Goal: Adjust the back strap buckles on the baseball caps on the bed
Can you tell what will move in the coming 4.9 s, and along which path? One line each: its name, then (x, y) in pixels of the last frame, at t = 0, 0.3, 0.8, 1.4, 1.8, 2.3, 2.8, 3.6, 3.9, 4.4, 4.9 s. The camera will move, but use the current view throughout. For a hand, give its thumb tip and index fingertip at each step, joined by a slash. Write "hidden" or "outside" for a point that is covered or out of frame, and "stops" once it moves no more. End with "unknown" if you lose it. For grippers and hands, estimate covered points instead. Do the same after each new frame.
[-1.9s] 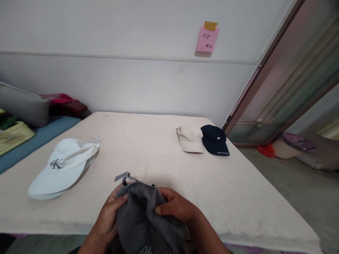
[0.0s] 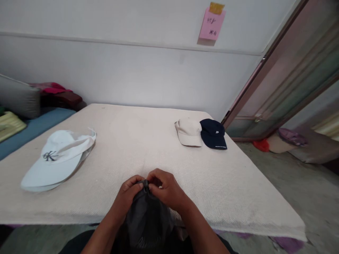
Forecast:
right hand: (153, 186)/(148, 184) (152, 184)/(149, 183) (152, 182)/(151, 184) (153, 182)/(145, 176) (151, 181)/(146, 182) (152, 181)/(146, 181) (151, 183)/(149, 186) (152, 185)/(145, 184) (154, 186)/(150, 185) (152, 179)/(151, 179) (152, 179)/(154, 180)

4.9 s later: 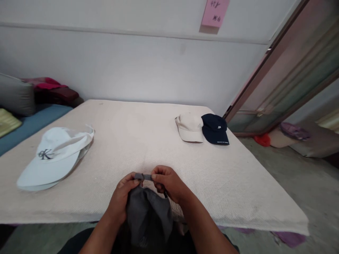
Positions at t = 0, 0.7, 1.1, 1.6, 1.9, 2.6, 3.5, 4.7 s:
gray baseball cap with Always lettering: (149, 219) (146, 214) (133, 212) (146, 211) (146, 209) (139, 206) (150, 169) (57, 133)
left hand: (141, 180)/(141, 181) (126, 172)/(125, 169) (116, 166)/(114, 162) (139, 189)/(147, 179) (140, 180)/(145, 175) (129, 169)/(140, 166) (119, 179)/(129, 177) (46, 148)/(41, 145)
right hand: (152, 177)/(154, 178) (163, 162)/(163, 164) (149, 203)/(145, 201) (160, 167)/(157, 167) (160, 166)/(158, 167) (156, 176)/(147, 174) (173, 152)/(171, 147) (159, 158)/(157, 158)

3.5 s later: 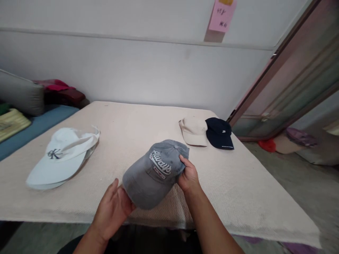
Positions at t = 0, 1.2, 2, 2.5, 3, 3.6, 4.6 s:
gray baseball cap with Always lettering: (156, 171) (66, 133) (63, 145) (61, 152) stops
beige baseball cap: (194, 131) (194, 131) (194, 131) (194, 131) (194, 131) (195, 130) (170, 177)
left hand: (126, 180)/(135, 179) (56, 147)/(52, 145) unknown
right hand: (178, 156)/(176, 151) (164, 161)/(162, 161) (161, 164)/(160, 163) (162, 166)/(160, 164) (176, 166)/(174, 163) (208, 163)/(207, 160) (193, 162)/(187, 161)

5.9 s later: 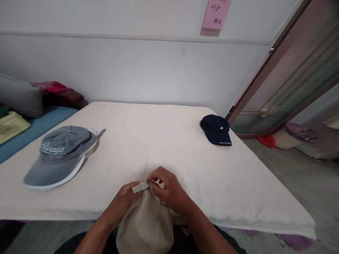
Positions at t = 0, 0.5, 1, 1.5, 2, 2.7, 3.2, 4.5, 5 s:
beige baseball cap: (145, 223) (146, 231) (148, 235) (148, 227) (145, 224) (135, 206) (153, 194) (60, 143) (59, 146)
left hand: (144, 193)/(147, 187) (144, 198)/(148, 200) (150, 195)/(153, 199) (144, 191)/(145, 190) (130, 190)/(134, 183) (116, 171)/(123, 172) (125, 183)/(131, 183) (21, 158)/(26, 157) unknown
right hand: (153, 184)/(148, 183) (152, 190)/(150, 191) (153, 191)/(149, 191) (151, 180)/(154, 191) (154, 177)/(157, 181) (154, 182)/(148, 177) (179, 153)/(178, 150) (161, 159)/(160, 159) (158, 160)/(158, 161)

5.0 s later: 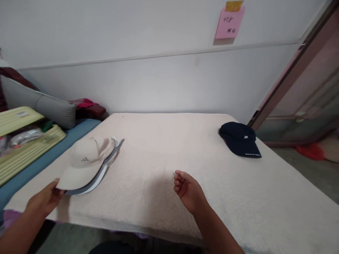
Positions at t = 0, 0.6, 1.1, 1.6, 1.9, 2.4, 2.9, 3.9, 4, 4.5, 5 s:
beige baseball cap: (88, 154) (89, 161) stops
navy baseball cap: (240, 139) (240, 139) (240, 139) (233, 140) (200, 147) (139, 186) (164, 226) (175, 227) (176, 227) (178, 230) (179, 234)
right hand: (179, 172)/(178, 172) (204, 167)/(205, 168) (257, 154)/(253, 155) (247, 154)/(253, 158) (223, 163)/(227, 170) (178, 221)/(179, 226) (204, 194)/(182, 195) (198, 177)/(195, 177) (194, 179)/(192, 181) (181, 189)/(178, 187) (183, 190)/(178, 191)

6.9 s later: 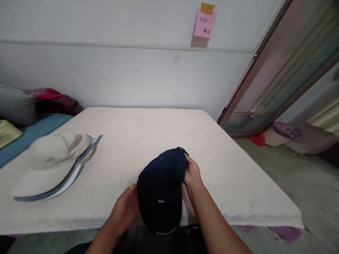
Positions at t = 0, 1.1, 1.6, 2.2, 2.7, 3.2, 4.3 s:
navy baseball cap: (162, 189) (75, 113) (63, 130) (44, 158) stops
left hand: (137, 183)/(145, 182) (44, 140)/(43, 138) unknown
right hand: (181, 154)/(183, 153) (166, 161)/(166, 160) (161, 164)/(161, 163) (156, 171)/(155, 169) (155, 170)/(153, 169) (165, 167)/(163, 167) (199, 153)/(179, 168)

